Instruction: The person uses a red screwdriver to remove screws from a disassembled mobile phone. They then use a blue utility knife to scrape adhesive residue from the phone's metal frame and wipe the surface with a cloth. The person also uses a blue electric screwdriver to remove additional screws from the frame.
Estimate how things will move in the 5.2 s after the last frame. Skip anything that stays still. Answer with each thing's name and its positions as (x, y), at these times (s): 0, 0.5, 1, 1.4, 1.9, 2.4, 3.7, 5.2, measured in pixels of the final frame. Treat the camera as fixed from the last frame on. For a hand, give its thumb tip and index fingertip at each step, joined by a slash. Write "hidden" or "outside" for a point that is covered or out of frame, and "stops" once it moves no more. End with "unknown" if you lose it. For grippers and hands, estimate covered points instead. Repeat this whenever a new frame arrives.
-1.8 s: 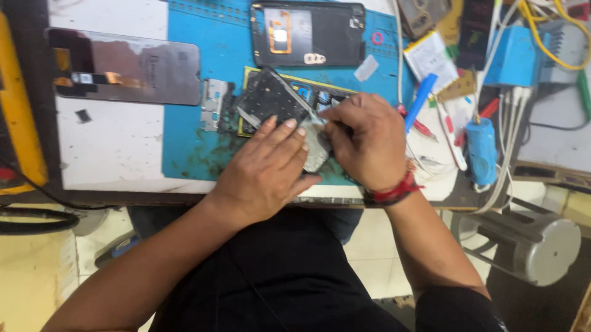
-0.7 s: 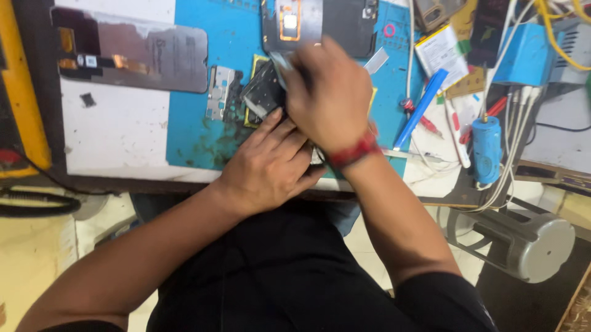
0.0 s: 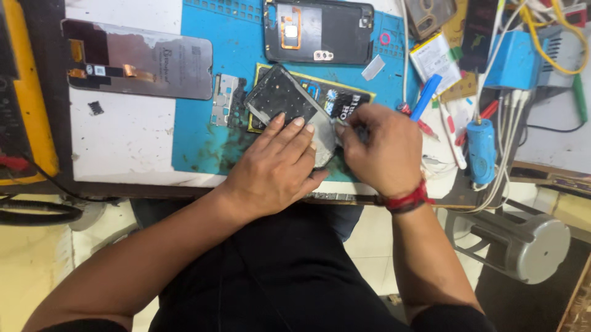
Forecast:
phone metal frame: (290, 115) (291, 113) (291, 116) (289, 115) (292, 116) (310, 112) (296, 108) (307, 113)
stained light blue cloth: (344, 127) (350, 128) (339, 116) (287, 64) (284, 61) (329, 97) (305, 65) (359, 130)
left hand: (323, 174)/(312, 146) (324, 175)/(310, 147) (324, 176)/(311, 149) (325, 178)/(312, 156) (332, 174)/(322, 149) (337, 173)/(328, 147) (333, 172)/(323, 151) (333, 177)/(321, 150)
right hand: (340, 125)/(351, 124) (341, 128)/(351, 127) (332, 119)/(346, 118) (288, 68)/(299, 66) (296, 66)/(303, 60) (335, 102)/(343, 97) (306, 72)/(310, 71) (351, 132)/(362, 132)

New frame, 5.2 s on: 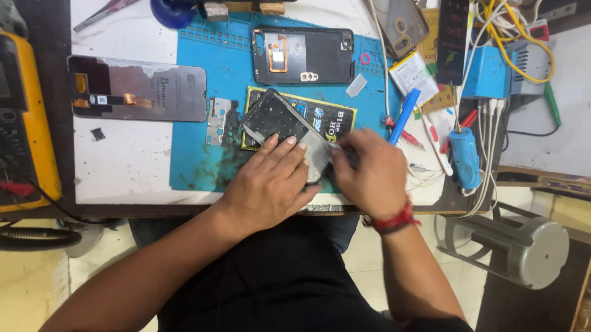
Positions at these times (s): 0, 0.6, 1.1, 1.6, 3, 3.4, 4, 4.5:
phone metal frame: (287, 135) (286, 140) (295, 154) (303, 141) (285, 149) stops
stained light blue cloth: (338, 148) (339, 158) (411, 97) (408, 130) (429, 95) stops
slim metal blade tool: (390, 171) (390, 171) (390, 171) (390, 171) (447, 167) (391, 172) (361, 154) (356, 160)
left hand: (316, 193)/(302, 168) (313, 194)/(300, 169) (294, 191)/(323, 139) (325, 185)/(319, 135) (312, 177)/(310, 133) stops
right hand: (329, 150)/(340, 149) (336, 161)/(347, 160) (435, 141)/(454, 118) (421, 191)/(412, 169) (438, 170)/(442, 166) (372, 165)/(383, 155) (342, 141)/(345, 129) (335, 142)/(340, 132)

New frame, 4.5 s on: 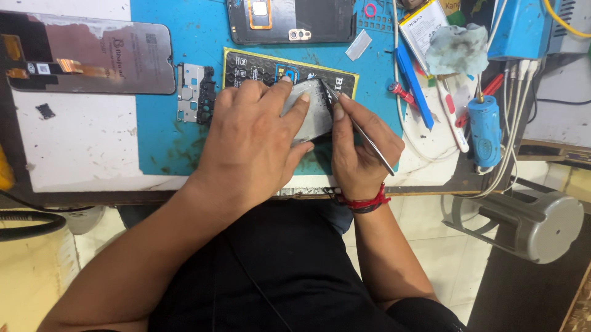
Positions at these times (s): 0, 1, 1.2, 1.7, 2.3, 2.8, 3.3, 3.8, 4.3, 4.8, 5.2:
phone metal frame: (279, 117) (271, 113) (273, 111) (268, 110) (262, 100) (275, 96) (275, 98) (273, 96) (272, 98) stops
slim metal blade tool: (362, 132) (390, 127) (374, 177) (386, 162) (371, 158) (362, 170) (368, 175) (360, 157) (365, 165) (365, 165) (351, 155)
left hand: (308, 150)/(306, 95) (300, 158)/(309, 104) (313, 173)/(315, 149) (329, 155)/(319, 117) (318, 155)/(317, 130) (320, 154)/(316, 117) (317, 156)/(316, 119) (316, 157)/(315, 119) stops
right hand: (338, 109)/(345, 97) (374, 124)/(372, 108) (352, 178)/(350, 165) (365, 141)/(373, 127) (356, 138)/(362, 121) (350, 154)/(352, 140) (353, 153)/(353, 143) (345, 142)/(344, 132) (344, 140)/(345, 131) (339, 134)/(337, 124) (327, 126)/(327, 113)

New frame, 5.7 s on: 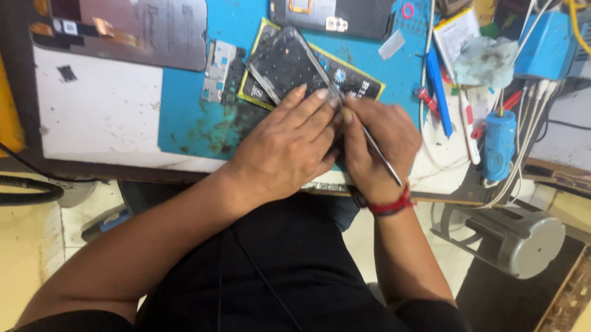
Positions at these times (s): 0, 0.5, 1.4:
slim metal blade tool: (369, 139) (352, 107) (346, 81)
right hand: (347, 108)/(347, 94) (331, 83)/(334, 70) (317, 53)/(318, 35)

